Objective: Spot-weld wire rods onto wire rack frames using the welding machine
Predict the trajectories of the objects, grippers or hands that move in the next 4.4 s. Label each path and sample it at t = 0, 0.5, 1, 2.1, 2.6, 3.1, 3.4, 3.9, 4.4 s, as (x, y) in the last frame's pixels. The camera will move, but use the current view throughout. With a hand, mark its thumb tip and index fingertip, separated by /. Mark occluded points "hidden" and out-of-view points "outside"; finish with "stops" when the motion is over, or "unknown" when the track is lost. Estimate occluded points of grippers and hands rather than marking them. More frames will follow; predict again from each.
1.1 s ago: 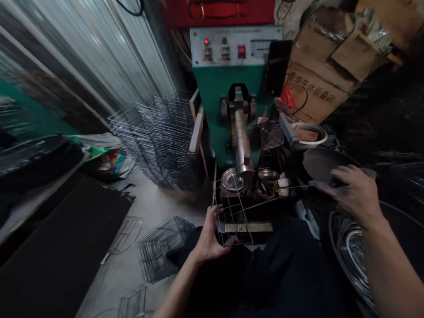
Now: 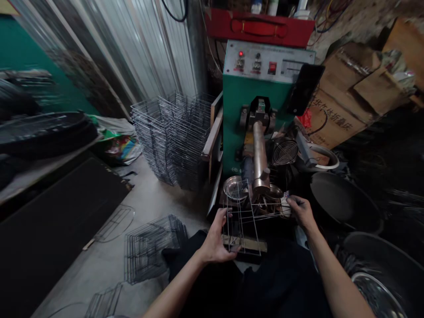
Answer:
wire rack frame: (246, 218) (246, 215) (247, 215) (244, 249) (250, 226) (248, 220) stops
thin wire rod: hidden hidden hidden (265, 223) (264, 208) (262, 204) (261, 202) (262, 202) hidden
left hand: (237, 248)/(228, 208) (237, 246)/(231, 208) (238, 243)/(232, 206) (230, 298)/(224, 242) (236, 261)/(233, 219) (234, 250)/(232, 210) (233, 248)/(232, 210) (234, 247)/(232, 209) (238, 251)/(234, 216)
right hand: (286, 199)/(291, 207) (285, 198)/(292, 206) (287, 197)/(293, 206) (296, 233)/(297, 237) (289, 206)/(292, 213) unknown

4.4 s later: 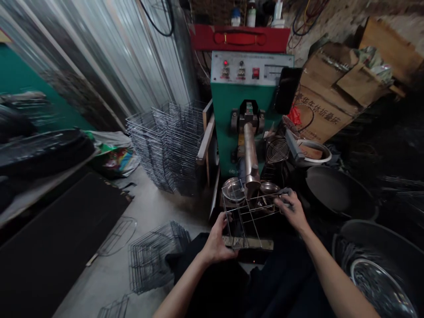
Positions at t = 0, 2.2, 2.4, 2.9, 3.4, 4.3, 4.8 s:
wire rack frame: (245, 218) (255, 315) (247, 313) (251, 301) (260, 291) (263, 298) (266, 291)
left hand: (238, 248)/(232, 215) (188, 299)/(194, 282) (221, 223)/(223, 215) (233, 206)/(234, 208) stops
right hand: (275, 200)/(279, 207) (267, 215)/(262, 217) (259, 212)/(256, 216) (260, 207)/(259, 212) (261, 204)/(262, 210) (260, 203)/(258, 208) (270, 205)/(270, 214)

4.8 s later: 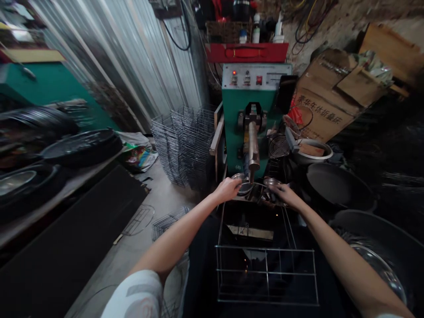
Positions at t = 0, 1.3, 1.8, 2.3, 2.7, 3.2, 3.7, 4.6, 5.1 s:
wire rack frame: (262, 250) (249, 247) (245, 210) (237, 209) (235, 207) (231, 201) (229, 198) (228, 190) (230, 198)
thin wire rod: hidden hidden hidden (277, 193) (246, 194) (241, 190) (240, 190) (242, 184) hidden
left hand: (239, 187)/(241, 189) (233, 244)/(230, 218) (242, 243)/(231, 215) (227, 238)/(221, 209) (224, 236)/(221, 208) (220, 229)/(217, 203) (220, 224)/(215, 200) (219, 210)/(216, 188) (223, 219)/(218, 197)
right hand: (267, 186)/(269, 196) (350, 258)/(358, 268) (371, 276)/(370, 278) (294, 192)/(297, 194) (263, 197)/(258, 195) (257, 194)/(250, 191) (254, 189)/(248, 187) (259, 183)/(256, 182) (356, 265)/(361, 271)

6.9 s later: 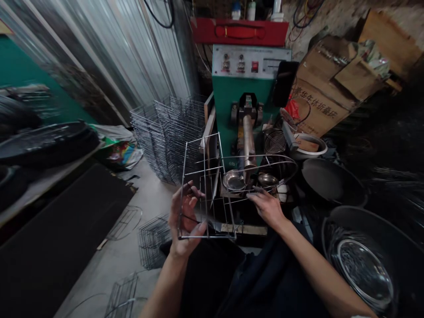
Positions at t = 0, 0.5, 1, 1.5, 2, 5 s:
wire rack frame: (217, 184) (213, 181) (212, 172) (207, 172) (211, 172) hidden
right hand: (257, 200)/(245, 196) (256, 195)/(245, 193) (253, 192)/(243, 191) (261, 190)/(254, 190) (260, 189)/(256, 189) (338, 270)/(343, 268)

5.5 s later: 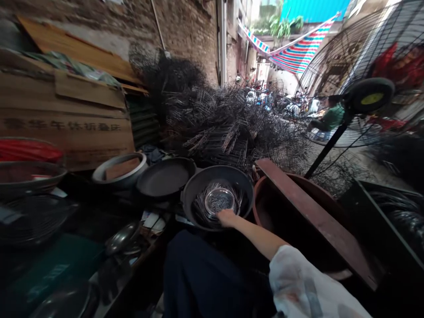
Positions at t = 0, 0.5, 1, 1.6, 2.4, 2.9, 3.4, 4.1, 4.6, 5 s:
thin wire rod: hidden (207, 184) (58, 302) outside outside outside (48, 316) (43, 312) hidden hidden
right hand: (222, 223)/(219, 220) (212, 178)/(215, 182) (89, 250)/(131, 238) (33, 313)/(98, 273) (60, 282)/(99, 262) (71, 269)/(104, 254) (63, 270)/(97, 254) (58, 269)/(93, 254) (188, 213)/(193, 211) (217, 221)/(218, 220)

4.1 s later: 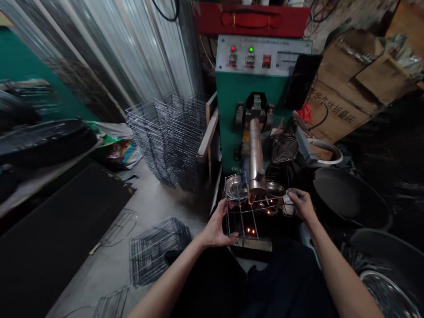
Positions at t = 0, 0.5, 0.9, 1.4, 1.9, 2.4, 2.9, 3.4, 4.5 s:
wire rack frame: (246, 206) (243, 206) (242, 208) (249, 220) (243, 228) (248, 228) (247, 222) (247, 221) (237, 261)
thin wire rod: hidden hidden hidden outside (272, 219) (267, 208) (266, 205) (266, 203) hidden
left hand: (236, 235)/(233, 201) (239, 231)/(230, 200) (241, 233)/(232, 199) (240, 246)/(230, 205) (231, 261)/(222, 214) (233, 260)/(223, 215) (234, 253)/(224, 210) (234, 251)/(227, 206) outside/(208, 248)
right hand: (288, 194)/(293, 201) (351, 263)/(353, 266) outside outside (299, 206)/(306, 217) (292, 203)/(303, 215) (290, 200)/(298, 209) (291, 200)/(298, 209) (299, 267)/(284, 248)

